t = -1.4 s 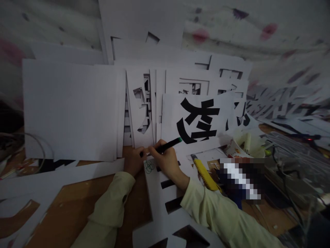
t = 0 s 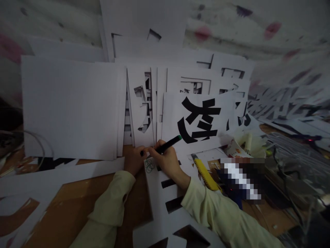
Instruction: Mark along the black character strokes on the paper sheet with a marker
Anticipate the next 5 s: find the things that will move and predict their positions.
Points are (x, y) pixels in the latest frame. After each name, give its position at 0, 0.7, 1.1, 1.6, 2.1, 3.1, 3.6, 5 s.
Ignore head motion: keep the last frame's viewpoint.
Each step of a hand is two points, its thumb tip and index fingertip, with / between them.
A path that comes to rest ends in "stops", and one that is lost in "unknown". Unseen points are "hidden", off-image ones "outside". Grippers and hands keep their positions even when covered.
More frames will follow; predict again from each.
black marker with green end: (167, 145) (169, 144) (169, 146) (169, 149) (169, 150) (178, 146) (181, 146) (183, 147)
right hand: (150, 149)/(157, 154) (151, 148)/(158, 154) (156, 154)/(161, 157) (154, 157)/(159, 161) (154, 157)/(160, 161) (161, 149)/(167, 155) (160, 142)/(162, 148) (167, 143)/(167, 151)

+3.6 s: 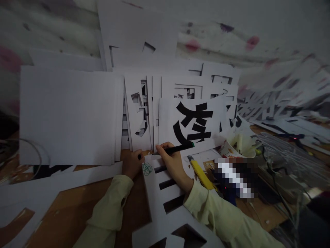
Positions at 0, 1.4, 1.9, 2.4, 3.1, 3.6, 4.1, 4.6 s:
black marker with green end: (176, 149) (179, 150) (179, 148) (178, 151) (180, 151) (192, 148) (176, 147) (177, 147)
right hand: (157, 146)/(159, 151) (163, 146)/(164, 154) (162, 148)/(163, 155) (163, 151)/(167, 154) (164, 151)/(172, 158) (171, 144)/(179, 149) (164, 155)/(169, 157) (164, 154)/(170, 156)

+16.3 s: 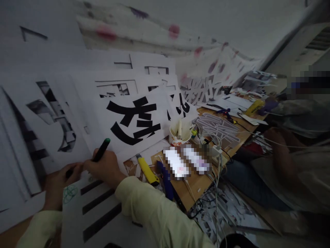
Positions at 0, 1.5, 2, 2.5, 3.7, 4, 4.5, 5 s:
black marker with green end: (100, 152) hidden (96, 156) (103, 154) (101, 158) (104, 157) stops
black marker cap: (69, 172) hidden hidden (69, 175) (73, 175) (77, 172) (79, 171) (80, 170)

